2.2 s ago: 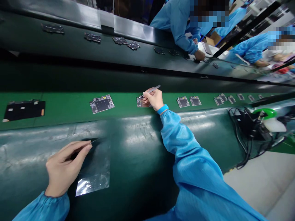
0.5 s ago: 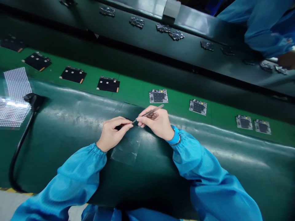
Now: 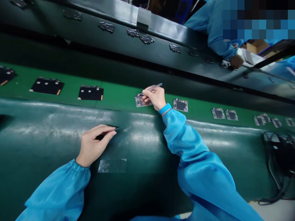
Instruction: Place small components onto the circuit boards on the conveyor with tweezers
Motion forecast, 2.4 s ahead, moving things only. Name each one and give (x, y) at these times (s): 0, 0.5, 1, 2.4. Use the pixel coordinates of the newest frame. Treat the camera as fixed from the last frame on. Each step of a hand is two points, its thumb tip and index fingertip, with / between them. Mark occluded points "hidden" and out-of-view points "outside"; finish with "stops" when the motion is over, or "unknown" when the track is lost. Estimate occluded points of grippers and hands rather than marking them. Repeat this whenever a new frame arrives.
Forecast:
metal tweezers: (152, 88) (155, 91) (159, 93) (150, 138)
clear plastic backing film: (115, 151) (116, 151) (117, 151) (128, 162)
right hand: (142, 90)/(145, 91) (145, 93)/(148, 93) (149, 94)/(151, 94) (136, 135)/(139, 129)

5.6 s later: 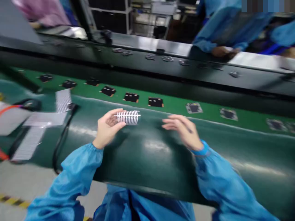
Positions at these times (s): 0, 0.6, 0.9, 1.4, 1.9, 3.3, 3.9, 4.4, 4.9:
metal tweezers: (185, 126) (191, 141) (173, 135) (170, 127) (169, 128) (169, 131) (166, 131) (179, 125) (185, 111)
sheet of small white dots: (126, 117) (165, 154) (160, 147) (159, 144) (158, 142) (157, 141) (157, 142) (156, 143) (155, 144)
black-backed circuit board: (156, 103) (156, 103) (156, 103) (156, 103) (156, 103) (156, 103) (156, 103) (156, 103) (183, 110)
left hand: (127, 123)/(122, 110) (157, 153)/(150, 126) (157, 137)/(157, 128) (156, 130)/(157, 125) (155, 130)/(156, 125) (154, 129)/(154, 124) (155, 130)/(157, 128) (154, 129)/(156, 128) (153, 129)/(154, 128)
right hand: (170, 118)/(165, 116) (172, 142)/(177, 133) (164, 137)/(163, 132) (162, 128)/(161, 124) (160, 129)/(160, 127) (162, 131)/(159, 128) (159, 130)/(158, 129) (170, 124)/(166, 116) (178, 112)/(184, 108)

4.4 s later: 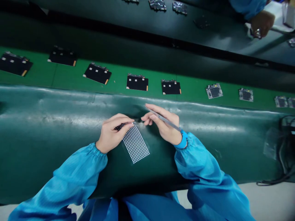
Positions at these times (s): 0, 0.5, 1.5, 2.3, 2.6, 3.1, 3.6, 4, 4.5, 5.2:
metal tweezers: (164, 119) (174, 90) (180, 115) (155, 117) (153, 116) (153, 116) (184, 101) (224, 85) (218, 82) (218, 82)
sheet of small white dots: (135, 143) (133, 144) (133, 144) (134, 144) (134, 144) (134, 144) (133, 145) (135, 141) (159, 133) (150, 133)
black-backed circuit board: (171, 87) (171, 88) (203, 88) stops
left hand: (132, 124)/(134, 122) (131, 123)/(132, 123) (131, 122)/(133, 121) (133, 123)/(135, 121) (132, 123)/(134, 121) (132, 123)/(134, 121) (129, 124)/(129, 122) (129, 123)/(129, 118) (156, 113)/(156, 107) (148, 113)/(146, 106)
right hand: (151, 117)/(146, 106) (165, 92)/(172, 86) (172, 105)/(157, 108) (140, 123)/(142, 119) (139, 121)/(140, 122) (138, 120)/(141, 122) (173, 102)/(173, 102) (211, 81)/(214, 85) (204, 80)/(207, 82) (208, 79)/(210, 82)

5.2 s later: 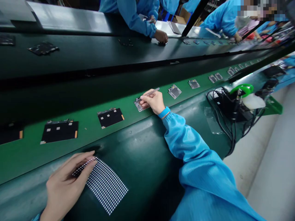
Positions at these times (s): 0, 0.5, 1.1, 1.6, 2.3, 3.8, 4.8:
metal tweezers: (150, 93) (108, 154) (101, 154) (101, 155) (116, 128) (121, 101) (120, 133)
sheet of small white dots: (105, 184) (102, 176) (97, 175) (97, 172) (100, 171) (103, 175) (114, 166)
black-backed circuit board: (60, 131) (60, 131) (60, 131) (60, 131) (60, 131) (114, 103) (122, 108)
left hand: (94, 159)/(91, 150) (93, 155)/(90, 147) (88, 158)/(87, 150) (89, 155)/(92, 152) (88, 155)/(89, 152) (86, 158)/(88, 154) (105, 148)/(105, 146)
right hand: (141, 94)/(146, 94) (98, 159)/(90, 161) (91, 159)/(89, 161) (92, 156)/(90, 162) (105, 131)/(98, 133) (111, 113)/(106, 103) (108, 147)/(110, 139)

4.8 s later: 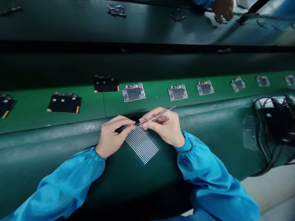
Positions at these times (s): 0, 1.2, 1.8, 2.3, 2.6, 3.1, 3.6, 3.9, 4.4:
metal tweezers: (156, 116) (155, 115) (157, 114) (215, 80) (207, 82) (210, 82) (214, 81) (215, 83) (209, 91)
sheet of small white dots: (141, 144) (141, 144) (141, 144) (144, 145) (145, 147) (145, 148) (145, 148) (144, 148) (148, 146)
right hand: (143, 126)/(144, 119) (140, 122)/(143, 122) (143, 120)/(146, 121) (201, 79)/(202, 82) (194, 81)/(198, 84) (197, 81)/(201, 84) (200, 81)/(204, 84) (202, 83)/(205, 84) (189, 90)/(191, 90)

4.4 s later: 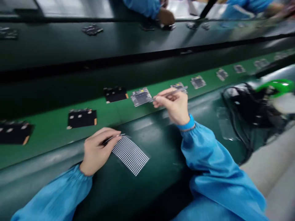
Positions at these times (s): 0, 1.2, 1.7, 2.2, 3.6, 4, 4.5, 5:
metal tweezers: (170, 94) (149, 99) (159, 83) (162, 84) (148, 103) (135, 102) (116, 100) (95, 99)
sheet of small white dots: (130, 154) (126, 155) (128, 156) (128, 156) (117, 163) (112, 168) (107, 171) (100, 179)
black-backed circuit board: (82, 118) (82, 118) (82, 118) (82, 118) (82, 118) (82, 118) (82, 118) (88, 102)
left hand: (117, 138)/(118, 136) (118, 136)/(119, 135) (117, 138)/(118, 136) (117, 139)/(118, 136) (105, 146)/(105, 144) (100, 149)/(102, 148) (95, 152)/(97, 151) (85, 162)/(87, 161)
right hand: (154, 96)/(157, 95) (137, 102)/(141, 103) (149, 86)/(154, 85) (151, 86)/(157, 85) (136, 104)/(139, 102) (120, 78)/(120, 86) (122, 104)/(122, 93) (83, 113)/(75, 104)

